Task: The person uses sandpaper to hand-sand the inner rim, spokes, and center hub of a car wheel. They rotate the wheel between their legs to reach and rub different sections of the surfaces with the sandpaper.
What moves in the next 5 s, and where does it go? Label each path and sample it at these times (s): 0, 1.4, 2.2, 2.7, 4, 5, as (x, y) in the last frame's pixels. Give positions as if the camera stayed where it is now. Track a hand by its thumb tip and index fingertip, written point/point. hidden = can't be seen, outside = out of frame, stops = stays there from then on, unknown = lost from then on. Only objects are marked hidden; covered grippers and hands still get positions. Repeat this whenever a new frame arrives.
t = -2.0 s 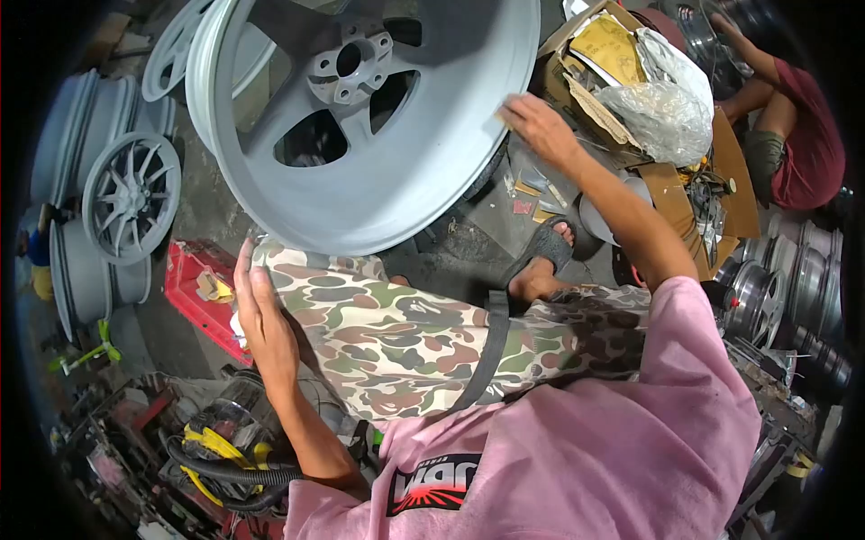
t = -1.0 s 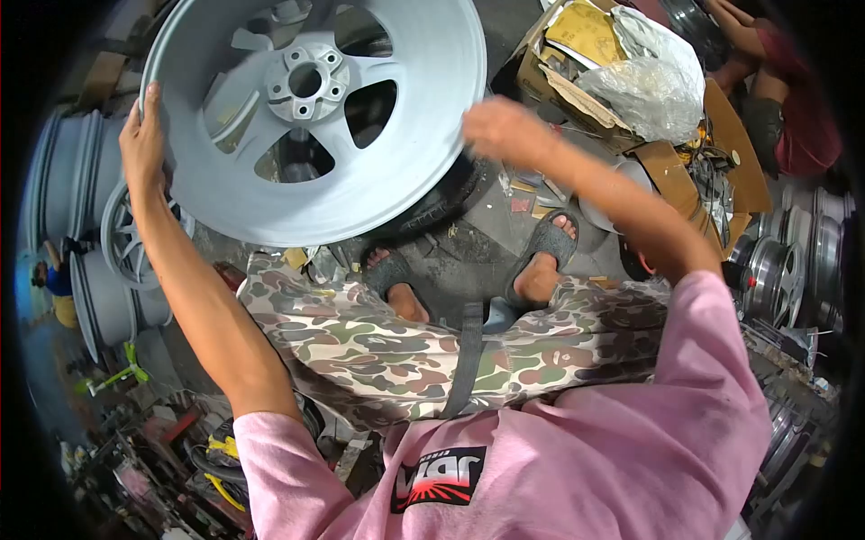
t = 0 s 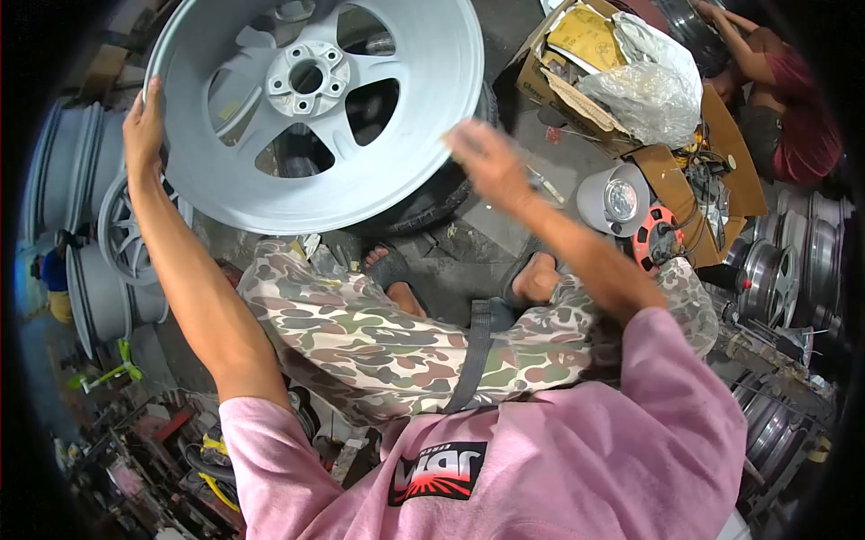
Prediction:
grey five-spoke car wheel: (314, 92) (317, 91) (335, 100) (341, 101) (341, 98) (351, 97)
piece of sandpaper: (450, 140) (474, 122) (477, 134) (389, 202) (318, 189) (426, 115)
left hand: (155, 80)/(158, 85) (158, 77)/(161, 79) (176, 68)/(175, 57) (182, 67)/(179, 58) (206, 79)/(194, 59) (205, 93)/(199, 54)
right hand: (468, 156)/(450, 138) (489, 129)/(467, 108) (502, 146)/(472, 140) (409, 207)/(394, 203) (336, 213)/(314, 202) (432, 121)/(429, 120)

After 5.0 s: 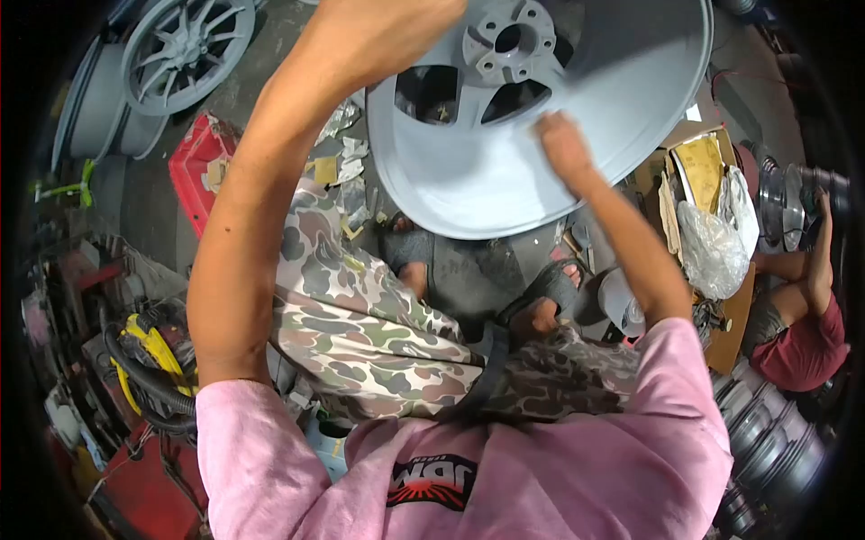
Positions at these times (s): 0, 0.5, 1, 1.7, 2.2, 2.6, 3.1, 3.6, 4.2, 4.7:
piece of sandpaper: (539, 127) (495, 137) (540, 96) (389, 95) (518, 144) (537, 146) (390, 134) (457, 165) (514, 192) (446, 192)
left hand: outside outside outside outside outside outside outside outside outside outside/(350, 9)
right hand: (541, 137)/(539, 132) (501, 146)/(490, 140) (527, 120)/(527, 112) (379, 96)/(386, 100) (515, 151)/(513, 145) (537, 153)/(527, 139) (428, 151)/(412, 134) (470, 180)/(470, 158) (503, 220)/(527, 176) (433, 226)/(444, 189)

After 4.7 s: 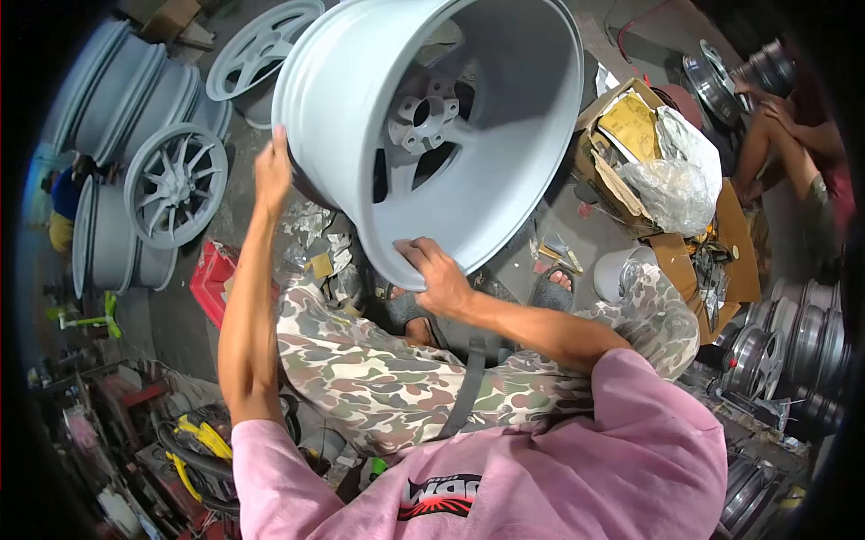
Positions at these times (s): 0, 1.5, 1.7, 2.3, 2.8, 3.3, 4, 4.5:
grey five-spoke car wheel: (430, 128) (425, 146) (420, 145) (420, 142) (405, 144) (403, 136) (422, 146) (427, 144)
piece of sandpaper: (403, 247) (433, 257) (450, 269) (507, 186) (437, 215) (390, 241) (443, 234) (367, 236)
left hand: (283, 123)/(292, 133) (340, 42)/(329, 28) (326, 40)/(318, 21) (322, 37)/(318, 14) (340, 37)/(345, 20) (338, 40)/(351, 16) (339, 38)/(314, 49) (353, 41)/(336, 30)
right hand: (404, 277)/(400, 246) (467, 254)/(452, 250) (474, 264)/(450, 255) (520, 194)/(498, 185) (441, 215)/(429, 209) (417, 248)/(405, 251) (452, 232)/(439, 226) (405, 241)/(383, 232)

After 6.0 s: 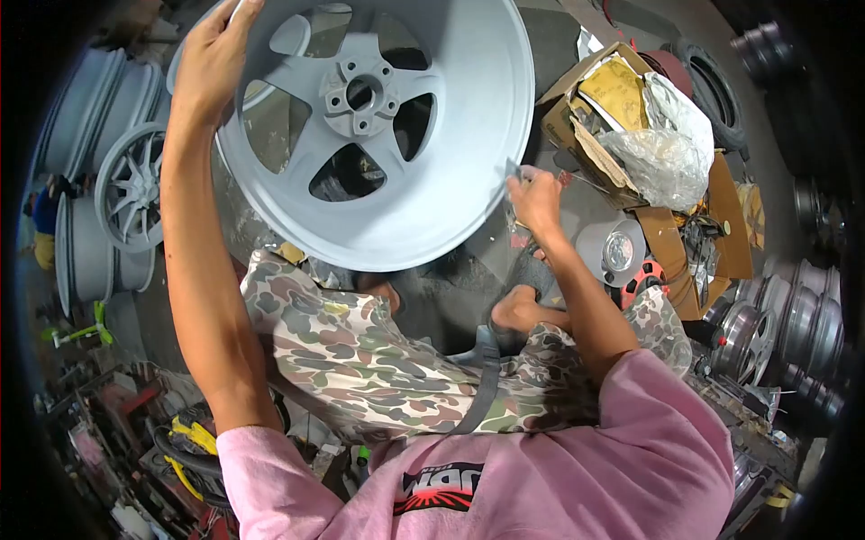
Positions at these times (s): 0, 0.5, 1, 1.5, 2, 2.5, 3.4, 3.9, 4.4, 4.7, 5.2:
grey five-spoke car wheel: (372, 111) (381, 116) (393, 110) (386, 101) (363, 118) (386, 102) (371, 102) (374, 110) (378, 112) (376, 114) (375, 119)
piece of sandpaper: (515, 175) (557, 106) (405, 88) (527, 8) (415, 47) (462, 126) (454, 156) (492, 46) (521, 110) (461, 224) (414, 234)
left hand: (255, 0)/outside outside (245, 100)/(259, 108) (260, 32)/(266, 55) outside (295, 39)/outside (267, 37)/(257, 1) (269, 42)/(254, 4) (269, 44)/(252, 10) (272, 42)/(255, 2) (274, 41)/outside
right hand: (510, 176)/(515, 172) (556, 115)/(544, 104) (357, 19)/(379, 83) outside (411, 41)/(403, 24) (469, 131)/(460, 128) (451, 175)/(439, 159) (488, 96)/(485, 59) (536, 134)/(513, 121) (491, 217)/(477, 215) (440, 241)/(430, 232)

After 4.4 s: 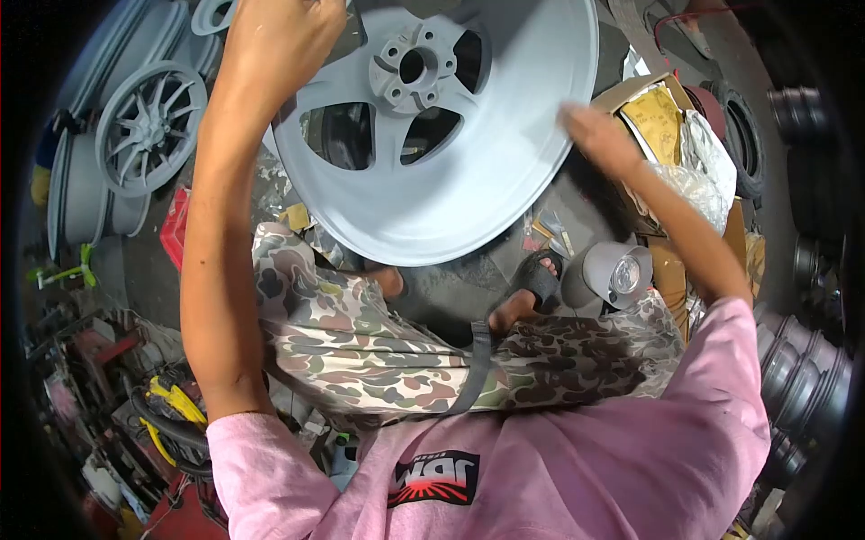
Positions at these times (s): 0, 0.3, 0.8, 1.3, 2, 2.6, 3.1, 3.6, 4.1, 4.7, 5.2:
grey five-spoke car wheel: (432, 94) (431, 96) (429, 102) (420, 94) (419, 86) (414, 86) (411, 74) (408, 69) (417, 71) (425, 80) (420, 83)
piece of sandpaper: (564, 117) (480, 221) (433, 225) (456, 160) (431, 163) (396, 187) (481, 90) (501, 31) (387, 198) (401, 196) (571, 29)
right hand: (573, 146)/(552, 127) (513, 220)/(499, 215) (460, 238)/(449, 226) (458, 162)/(458, 144) (433, 170)/(428, 162) (416, 190)/(405, 189) (492, 89)/(485, 84) (505, 55)/(501, 49) (415, 206)/(398, 198) (410, 209)/(414, 190) (581, 79)/(557, 43)

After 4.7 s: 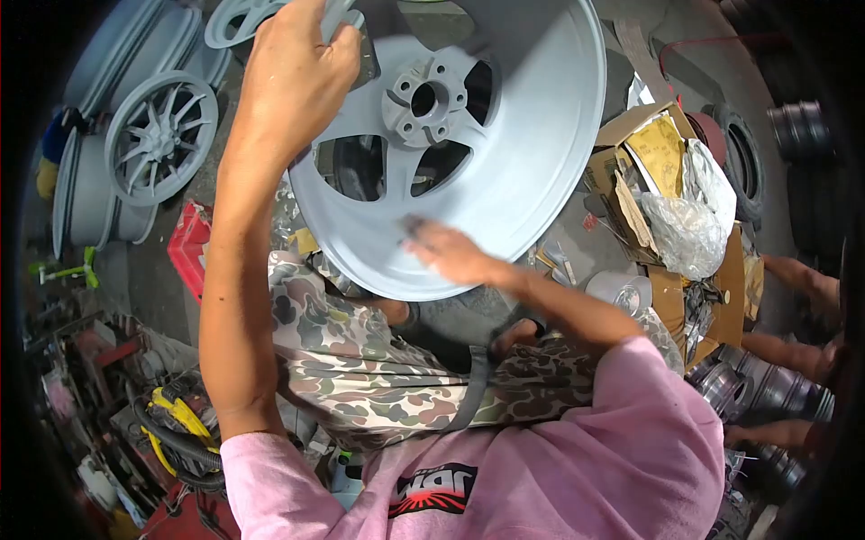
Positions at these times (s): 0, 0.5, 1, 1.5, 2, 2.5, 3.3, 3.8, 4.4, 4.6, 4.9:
grey five-spoke car wheel: (443, 127) (439, 129) (438, 131) (457, 125) (450, 116) (442, 104) (443, 109) (456, 105) (459, 100) (461, 101) (469, 101)
piece of sandpaper: (411, 227) (579, 64) (563, 165) (494, 163) (497, 119) (429, 117) (470, 106) (444, 120) (445, 117) (430, 121) (414, 104)
left hand: (340, 21)/outside (362, 1)/outside outside outside outside outside outside outside outside stops
right hand: (419, 240)/(423, 220) (587, 114)/(565, 78) (561, 184)/(554, 177) (503, 178)/(493, 148) (502, 133)/(495, 118) (427, 103)/(417, 101) (475, 110)/(466, 119) (433, 157)/(437, 143) (446, 126)/(443, 113) (435, 127)/(432, 119) (412, 102)/(414, 113)

